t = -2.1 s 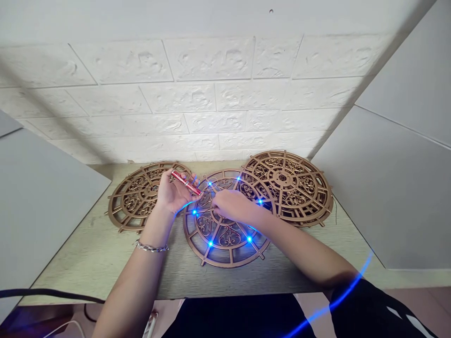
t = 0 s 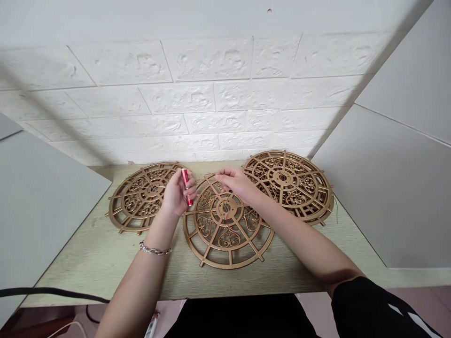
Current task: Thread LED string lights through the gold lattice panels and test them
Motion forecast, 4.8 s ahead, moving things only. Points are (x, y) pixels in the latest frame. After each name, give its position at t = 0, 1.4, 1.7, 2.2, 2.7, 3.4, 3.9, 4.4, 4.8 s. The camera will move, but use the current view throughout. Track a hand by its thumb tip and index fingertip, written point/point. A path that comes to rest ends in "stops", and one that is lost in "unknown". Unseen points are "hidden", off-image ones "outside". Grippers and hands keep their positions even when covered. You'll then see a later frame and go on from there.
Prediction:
red cylindrical battery: (187, 188) (202, 190) (202, 190) (203, 192) hidden hidden (192, 195) stops
thin LED string light wire: (214, 177) (208, 187) (208, 187) (208, 187) (209, 186) (209, 186) (207, 181) (209, 186) (210, 188)
left hand: (182, 170)/(190, 174) (201, 176)/(202, 196) (201, 177)/(202, 197) (205, 184)/(203, 197) (207, 186)/(203, 198) (207, 187)/(202, 199) (192, 178)/(192, 190) (190, 178)/(185, 190) (190, 178)/(186, 190)
right hand: (214, 177)/(215, 179) (206, 187)/(207, 191) (207, 187)/(207, 191) (207, 187)/(208, 192) (207, 188)/(208, 192) (208, 189)/(208, 192) (217, 176)/(214, 179) (221, 197)/(218, 202) (221, 197)/(219, 203)

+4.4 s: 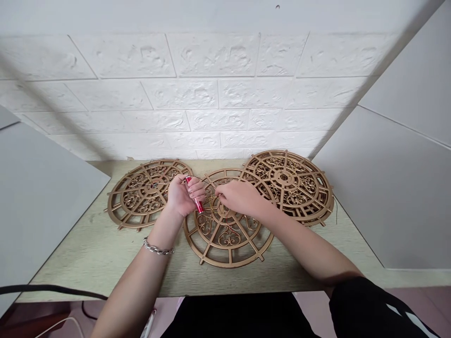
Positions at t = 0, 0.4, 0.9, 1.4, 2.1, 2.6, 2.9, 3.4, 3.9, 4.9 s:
red cylindrical battery: (195, 194) (195, 195) (198, 195) (198, 195) (198, 195) (204, 196) stops
thin LED string light wire: (211, 184) (212, 185) (212, 188) (212, 183) (212, 198) (211, 218) (212, 217) (214, 217) (214, 214) (212, 219)
left hand: (191, 175)/(187, 187) (192, 175)/(187, 187) (194, 178)/(189, 187) (194, 178)/(189, 186) (194, 178)/(189, 186) (199, 179)/(193, 187) (200, 180)/(195, 188) (201, 178)/(196, 188) (200, 177)/(196, 188) (198, 181)/(193, 193)
right hand: (223, 195)/(219, 200) (222, 195)/(221, 201) (218, 194)/(220, 200) (213, 181)/(213, 186) (211, 202)/(213, 206) (209, 221)/(213, 221) (212, 217)/(215, 218) (213, 217)/(215, 219) (214, 215)/(214, 215) (213, 221)/(214, 220)

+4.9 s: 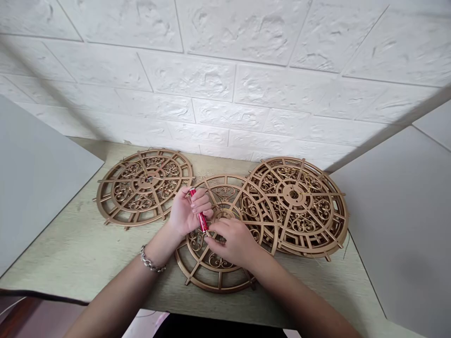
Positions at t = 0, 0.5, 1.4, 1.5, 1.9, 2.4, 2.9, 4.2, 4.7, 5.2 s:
red cylindrical battery: (199, 211) (192, 211) (184, 204) (185, 203) (193, 203) (200, 201) (201, 206) stops
thin LED string light wire: (205, 237) (211, 204) (208, 195) (209, 194) (202, 222) (208, 218) (207, 221) stops
left hand: (195, 190)/(188, 202) (193, 189)/(186, 198) (183, 181)/(176, 193) (183, 181)/(176, 193) (192, 186)/(186, 191) (196, 184)/(191, 191) (199, 186)/(193, 195) (197, 186)/(193, 198) stops
right hand: (205, 238)/(207, 235) (230, 217)/(216, 224) (210, 200)/(212, 211) (213, 194)/(210, 201) (202, 233)/(200, 237) (209, 226)/(211, 231) (207, 227)/(211, 232) (209, 227)/(213, 230) (207, 229)/(212, 230) (208, 230)/(210, 232)

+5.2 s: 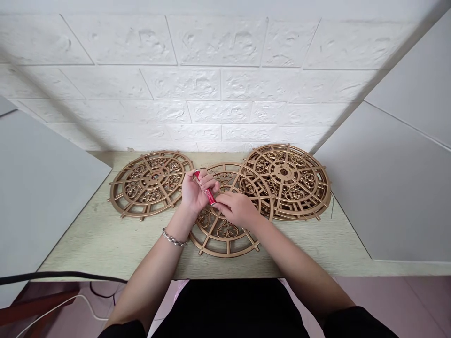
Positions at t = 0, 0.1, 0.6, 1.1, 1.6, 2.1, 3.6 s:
red cylindrical battery: (205, 188) (205, 187) (213, 177) (211, 177) (211, 176) (212, 177) (196, 181)
thin LED string light wire: (214, 205) (215, 203) (226, 189) (225, 187) (226, 186) (225, 187) (225, 200)
left hand: (199, 170)/(196, 181) (197, 169)/(196, 180) (200, 166)/(207, 169) (198, 167)/(205, 169) (200, 168)/(206, 170) (201, 170)/(208, 170) (185, 166)/(193, 173)
right hand: (214, 205)/(216, 208) (215, 203)/(217, 207) (224, 189)/(227, 193) (226, 187)/(226, 190) (229, 184)/(229, 194) (226, 188)/(225, 199) (251, 172)/(252, 174)

